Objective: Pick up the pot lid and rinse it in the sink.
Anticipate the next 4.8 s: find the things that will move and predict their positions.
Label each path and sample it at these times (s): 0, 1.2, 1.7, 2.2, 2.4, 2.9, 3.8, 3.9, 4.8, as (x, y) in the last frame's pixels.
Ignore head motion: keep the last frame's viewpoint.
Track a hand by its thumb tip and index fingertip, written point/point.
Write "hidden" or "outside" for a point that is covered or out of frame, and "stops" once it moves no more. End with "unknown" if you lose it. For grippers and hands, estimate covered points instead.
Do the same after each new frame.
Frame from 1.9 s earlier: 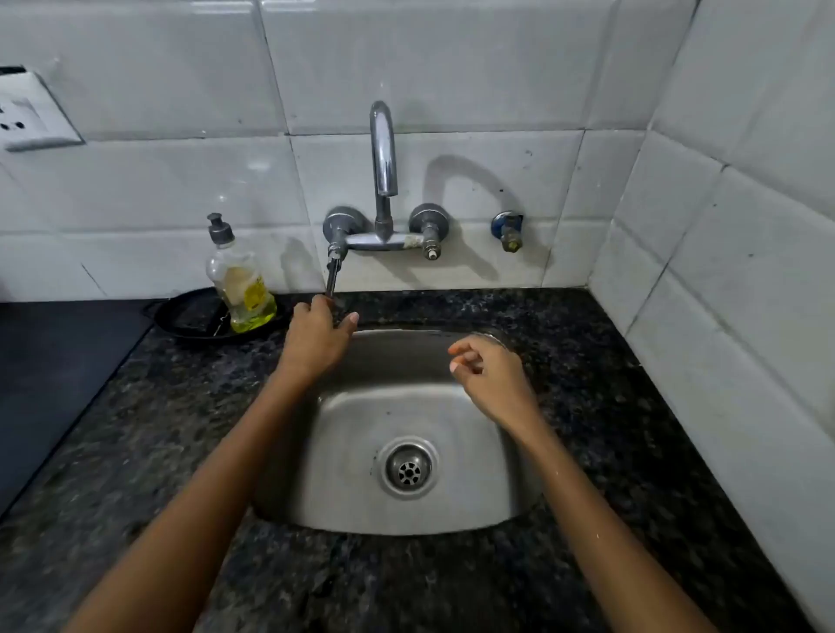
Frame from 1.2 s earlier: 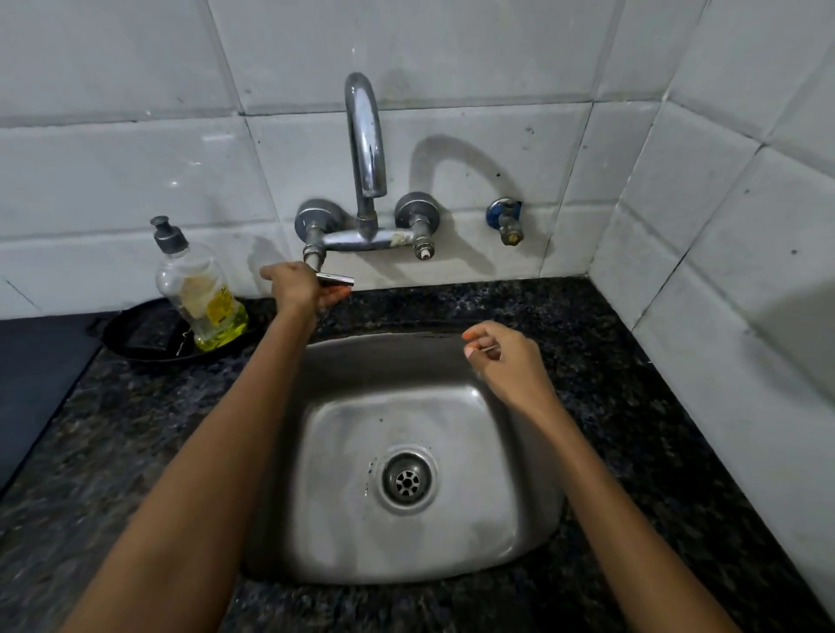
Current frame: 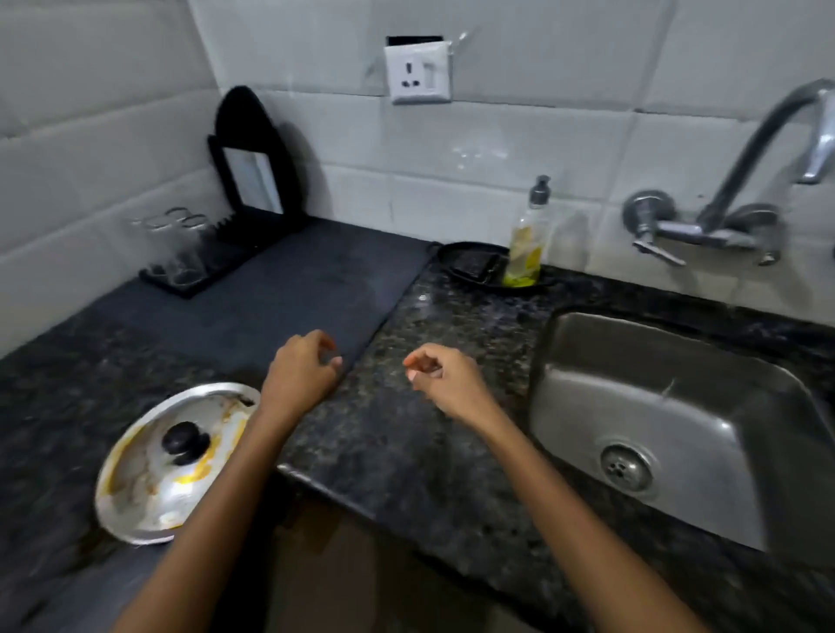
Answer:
steel pot lid with black knob: (180, 459) (329, 335) (666, 366) (691, 357) (655, 322) (676, 373) (690, 373) (703, 386) (696, 383)
left hand: (337, 363)/(330, 352) (335, 334)/(344, 344) (571, 336)/(623, 352) (611, 317)/(629, 324) (584, 277)/(595, 288) (583, 347)/(602, 349) (597, 349)/(621, 345) (606, 355)/(633, 354) (602, 347)/(628, 350)
right hand: (410, 374)/(403, 368) (412, 356)/(416, 342) (743, 384)/(738, 381) (755, 404)/(754, 390) (734, 392)/(727, 381) (650, 385)/(636, 366) (656, 377)/(637, 348) (653, 357)/(648, 328) (647, 345)/(663, 314)

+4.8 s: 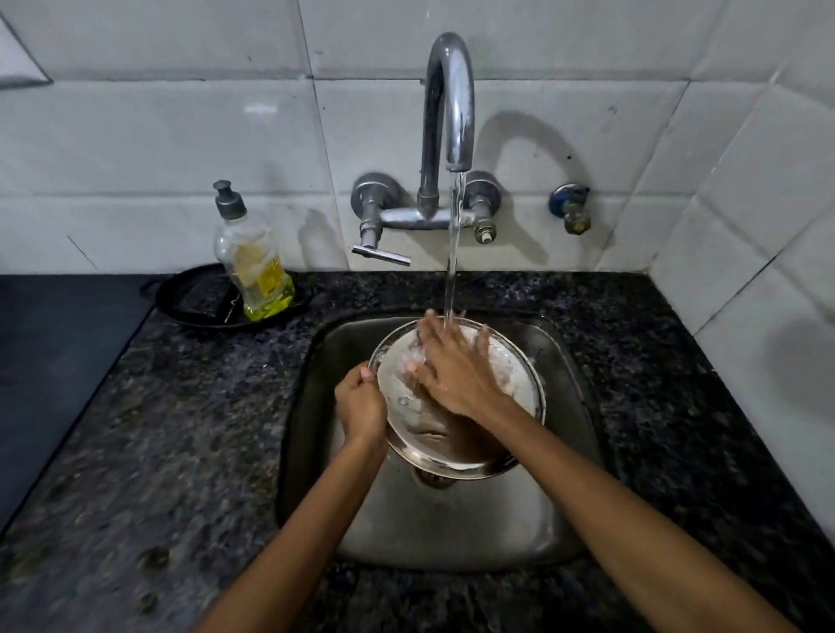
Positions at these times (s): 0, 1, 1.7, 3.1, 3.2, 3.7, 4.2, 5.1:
steel pot lid with black knob: (457, 397) (467, 386) (450, 380) (441, 362) (438, 378) (437, 364) (431, 361) (440, 367)
left hand: (368, 375)/(393, 373) (383, 382)/(396, 372) (368, 348)/(383, 381) (408, 323)/(413, 319) (435, 311)/(428, 325) (401, 293)/(407, 326) (363, 316)/(388, 334) (368, 372)/(385, 362)
right hand: (413, 358)/(425, 314) (399, 401)/(378, 386) (470, 361)/(465, 357) (472, 282)/(491, 315) (432, 297)/(455, 311) (408, 295)/(418, 268) (421, 317)/(431, 289) (450, 380)/(479, 333)

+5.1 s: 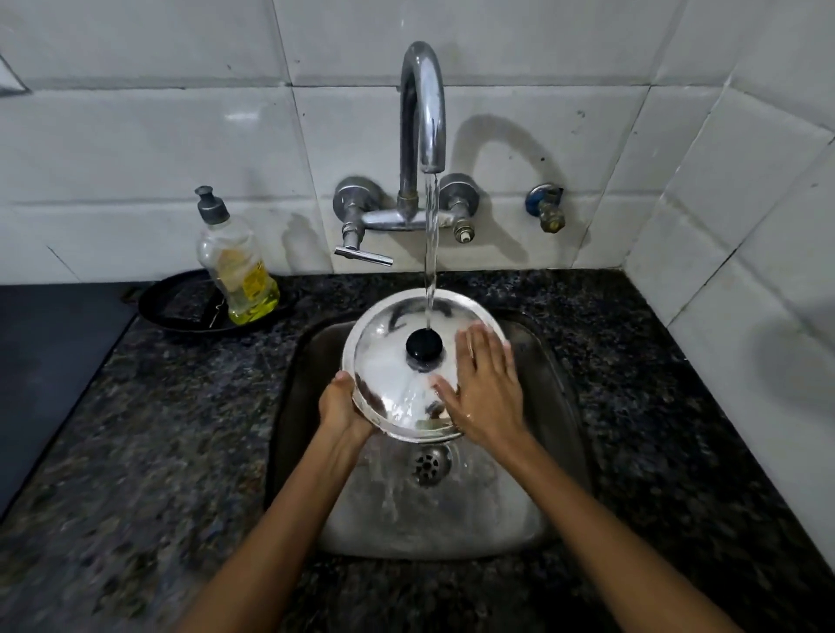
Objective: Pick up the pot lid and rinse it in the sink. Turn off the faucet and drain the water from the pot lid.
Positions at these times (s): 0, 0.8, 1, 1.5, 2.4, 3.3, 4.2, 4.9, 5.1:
chrome faucet lever handle: (364, 256) (364, 256) (364, 256) (364, 256) (371, 257) (348, 269) stops
steel pot lid with black knob: (424, 364) (416, 396) (371, 384) (469, 366) (407, 358) (446, 390) (415, 295) (426, 219) (429, 212)
left hand: (353, 371)/(370, 361) (396, 348)/(405, 351) (382, 313)/(384, 311) (403, 352)/(410, 355) (373, 228)/(345, 254) (492, 401)/(465, 351) (345, 233)/(335, 242) (332, 139)/(322, 148) (331, 132)/(317, 139)
right hand: (432, 375)/(461, 330) (430, 336)/(426, 341) (394, 323)/(390, 335) (526, 318)/(517, 323) (441, 312)/(441, 320) (473, 338)/(472, 338) (496, 283)/(512, 278) (523, 200)/(527, 182) (528, 197)/(540, 161)

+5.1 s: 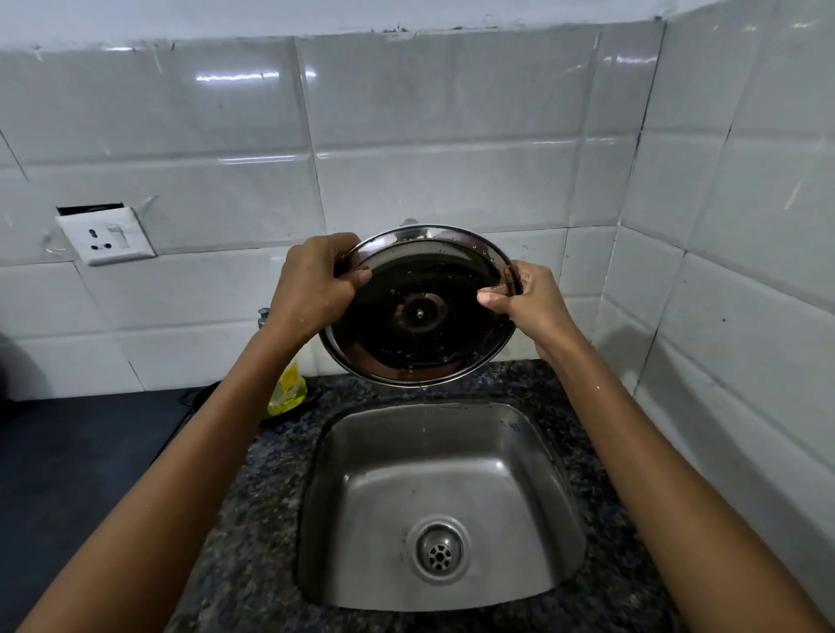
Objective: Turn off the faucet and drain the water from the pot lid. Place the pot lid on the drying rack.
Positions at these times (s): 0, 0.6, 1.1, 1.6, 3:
steel pot lid with black knob: (419, 307) (431, 320) (357, 430) outside outside
left hand: (366, 270)/(359, 273) (379, 290)/(369, 297) (310, 421)/(310, 427) outside outside
right hand: (477, 297)/(478, 277) (484, 310)/(483, 292) (389, 527)/(371, 409) outside outside

